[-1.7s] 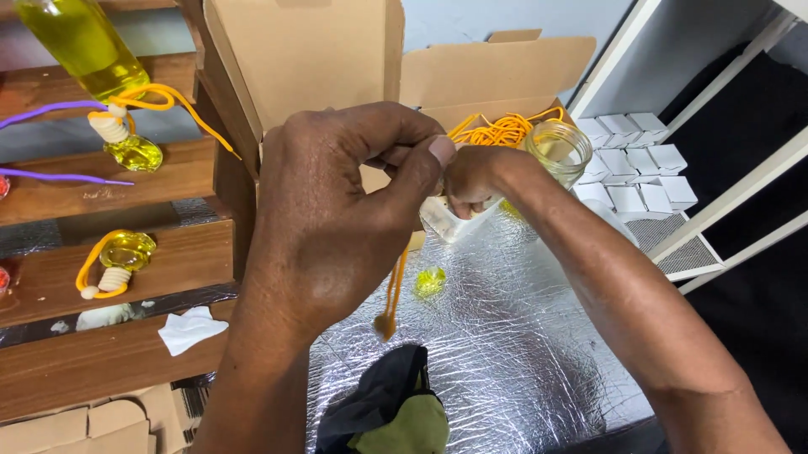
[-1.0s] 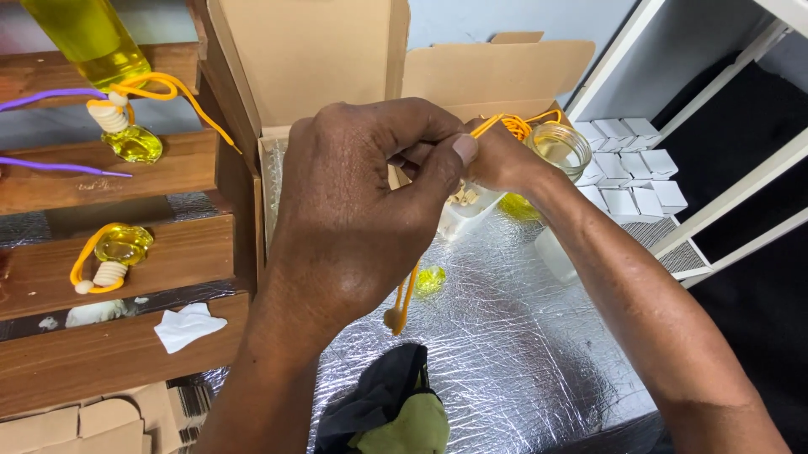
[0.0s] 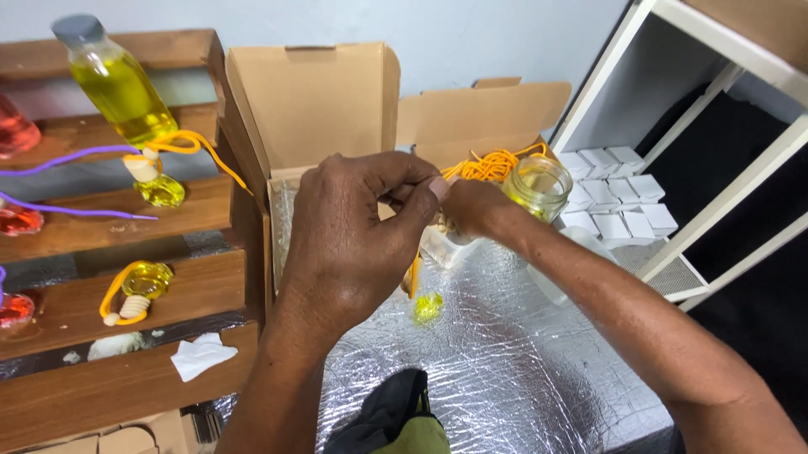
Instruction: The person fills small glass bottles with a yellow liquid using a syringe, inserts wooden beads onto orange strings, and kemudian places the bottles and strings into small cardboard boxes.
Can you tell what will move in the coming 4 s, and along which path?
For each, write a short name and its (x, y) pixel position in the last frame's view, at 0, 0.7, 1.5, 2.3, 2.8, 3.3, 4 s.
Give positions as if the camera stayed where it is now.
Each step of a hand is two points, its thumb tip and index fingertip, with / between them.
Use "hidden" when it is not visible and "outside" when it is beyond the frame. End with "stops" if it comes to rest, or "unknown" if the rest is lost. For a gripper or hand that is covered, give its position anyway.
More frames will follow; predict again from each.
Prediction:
orange string with ribbed wooden cap: (414, 272) (421, 279) (422, 279) (415, 284) (416, 290) (415, 291) (424, 281)
small round wooden bead: hidden (475, 170) (476, 172) (472, 175) (470, 176) (467, 177) (461, 183)
left hand: (438, 185)/(443, 200) (448, 199)/(454, 218) (445, 196)/(458, 208) (452, 192)/(451, 217) (452, 194)/(413, 238) (438, 191)/(434, 219) (446, 192)/(454, 204)
right hand: (461, 230)/(458, 219) (475, 176)/(479, 170) (475, 177)/(476, 171) (472, 180)/(474, 172) (471, 181)/(473, 172) (482, 187)/(472, 170) (465, 188)/(466, 175)

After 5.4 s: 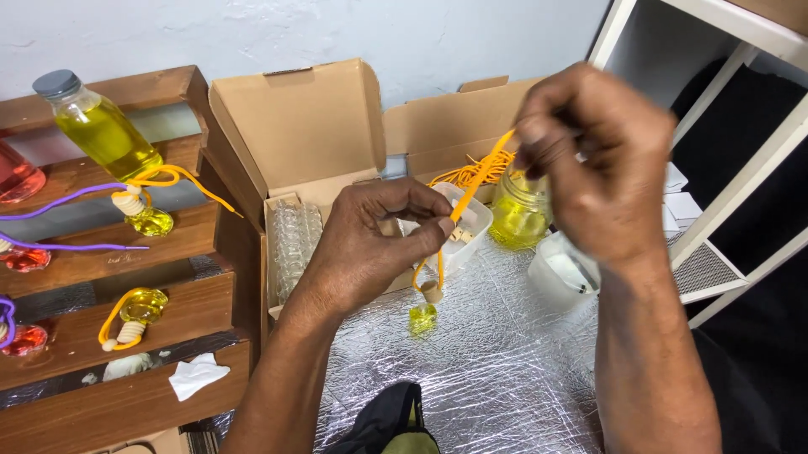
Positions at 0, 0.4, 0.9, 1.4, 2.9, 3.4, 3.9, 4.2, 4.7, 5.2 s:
orange string with ribbed wooden cap: (465, 202) (556, 181) (454, 225) (432, 210) (447, 183) (458, 186) (451, 180) (453, 181) (454, 177) (450, 192)
small round wooden bead: hidden hidden hidden (444, 203) hidden (438, 191) (418, 178) (413, 180) (418, 179) (435, 188)
left hand: (451, 226)/(452, 221) (463, 243)/(464, 236) (440, 234)/(446, 226) (445, 233)/(438, 197) (426, 202)/(426, 176) (425, 206)/(428, 188) (420, 193)/(416, 163) (412, 195)/(408, 163) (417, 189)/(412, 153) (417, 188)/(410, 130)
right hand: (536, 116)/(531, 136) (806, 25)/(781, 32) (563, 179)/(548, 140) (446, 199)/(440, 205) (426, 172)/(432, 191) (446, 196)/(447, 191) (423, 182)/(427, 174) (415, 182)/(420, 180) (419, 179)/(418, 181) (410, 211)/(406, 175)

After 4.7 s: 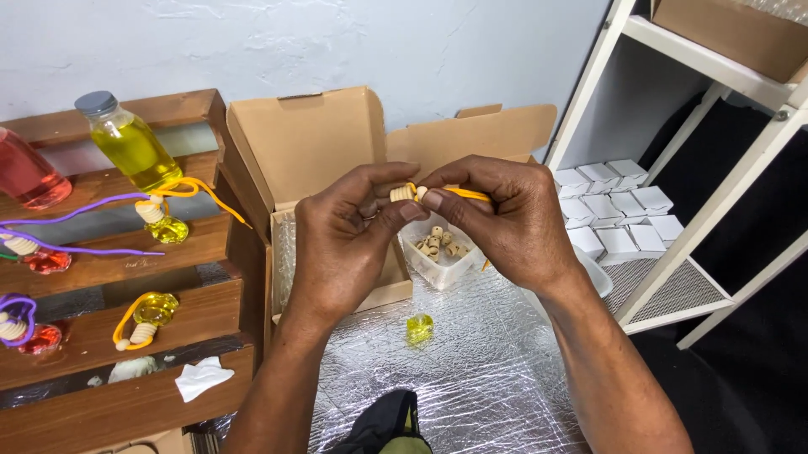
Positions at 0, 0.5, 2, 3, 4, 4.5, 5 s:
orange string with ribbed wooden cap: (452, 192) (448, 205) (420, 305) (420, 312) (424, 315) stops
small round wooden bead: (420, 193) (435, 201) hidden (426, 307) (431, 309) stops
left hand: (420, 202)/(415, 171) (420, 201)/(414, 151) (425, 330)/(420, 318) (426, 331)/(422, 318) stops
right hand: (421, 193)/(420, 195) (413, 221)/(410, 189) (429, 307)/(410, 295) (420, 330)/(407, 296) (431, 320)/(418, 305) (430, 320)/(427, 312) (434, 320)/(424, 313)

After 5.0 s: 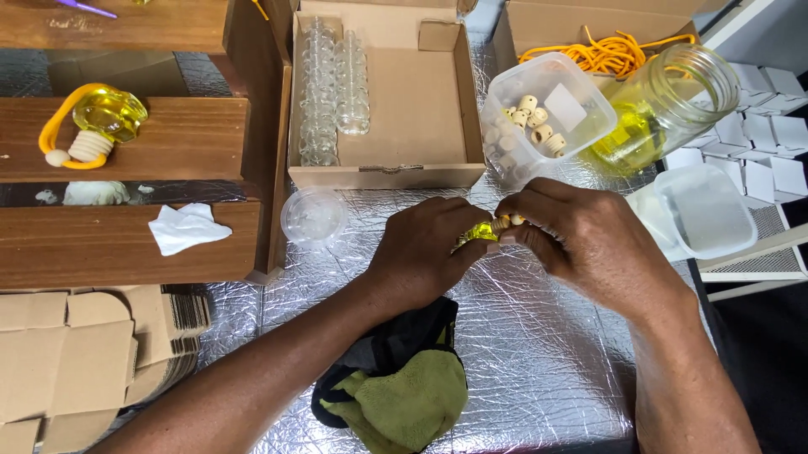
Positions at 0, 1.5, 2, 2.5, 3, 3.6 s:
orange string with ribbed wooden cap: (506, 221) (513, 241) (507, 212) (501, 184) (500, 204) (493, 219)
small round wooden bead: (516, 218) hidden hidden (483, 184) (477, 199) (467, 193)
small glass bottle of yellow liquid: (480, 233) (481, 243) (472, 237) (463, 204) (458, 211) (458, 212)
left hand: (493, 242)/(489, 227) (497, 253)/(500, 241) (485, 247)/(479, 230) (473, 211)/(466, 187) (477, 211)/(458, 194) (465, 217)/(448, 200)
right hand: (512, 229)/(502, 217) (486, 228)/(526, 244) (484, 199)/(519, 244) (493, 193)/(488, 176) (511, 193)/(520, 206) (507, 200)/(502, 206)

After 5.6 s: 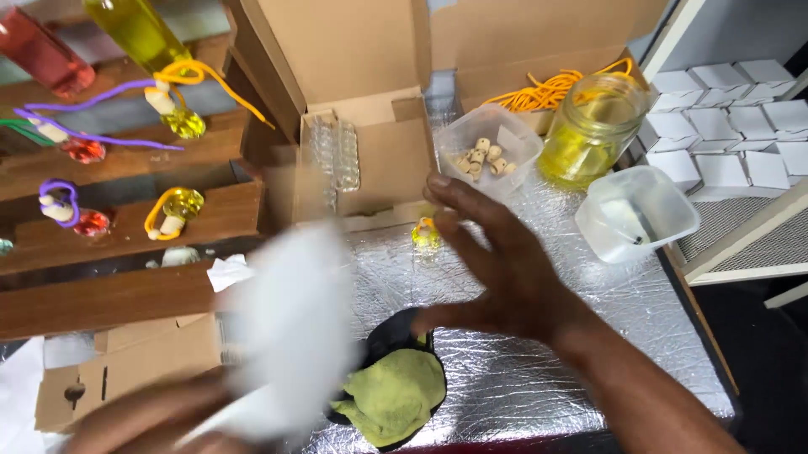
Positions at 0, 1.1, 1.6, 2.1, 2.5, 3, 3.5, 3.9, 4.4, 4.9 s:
small die-cut cardboard box blank: hidden (422, 207) (437, 281) (355, 184) (448, 209) (423, 188) (429, 256) (429, 263) (433, 280) (438, 292)
green and black cloth: (391, 381) (391, 381) (391, 381) (391, 381) (288, 410) (262, 368) stops
right hand: (416, 318)/(440, 215) (462, 218)/(451, 200) (501, 215)/(451, 210) (449, 387)/(392, 317) (317, 401)/(291, 376) (522, 243)/(521, 269) (468, 218)/(469, 181) (468, 217)/(463, 197) (482, 213)/(465, 204) (482, 211)/(464, 201)

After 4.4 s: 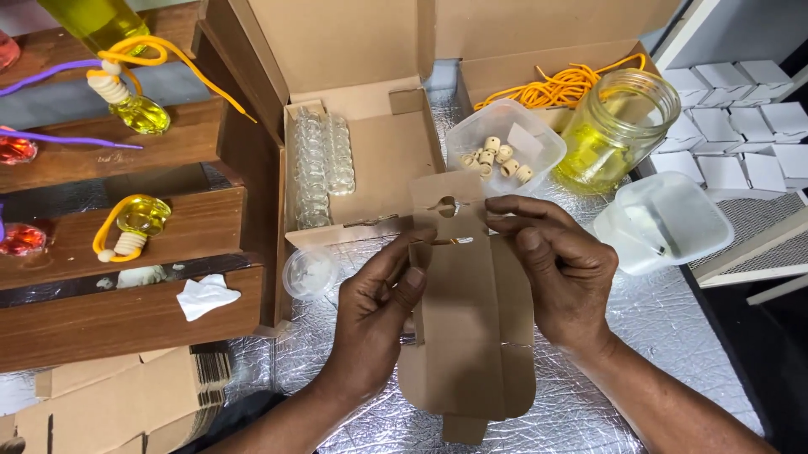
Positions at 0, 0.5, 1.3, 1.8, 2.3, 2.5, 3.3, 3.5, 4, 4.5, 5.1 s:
small die-cut cardboard box blank: (462, 309) (465, 321) (466, 335) (463, 339) (457, 341) (459, 342) (460, 352) (456, 350) (452, 322) (453, 315) (458, 324)
left hand: (421, 272)/(429, 232) (431, 277)/(439, 242) (434, 281)/(426, 251) (429, 277)/(431, 232) (426, 273)/(432, 234) (434, 277)/(435, 238) (441, 285)/(442, 245) (450, 296)/(442, 244) (415, 262)/(408, 225) (411, 261)/(400, 226) (424, 266)/(415, 227)
right hand: (524, 232)/(496, 219) (522, 229)/(493, 214) (522, 242)/(476, 243) (494, 245)/(486, 232) (482, 256)/(459, 233) (481, 264)/(459, 243) (478, 273)/(458, 256) (477, 273)/(452, 249) (528, 213)/(500, 214) (519, 225)/(484, 212) (519, 229)/(486, 219)

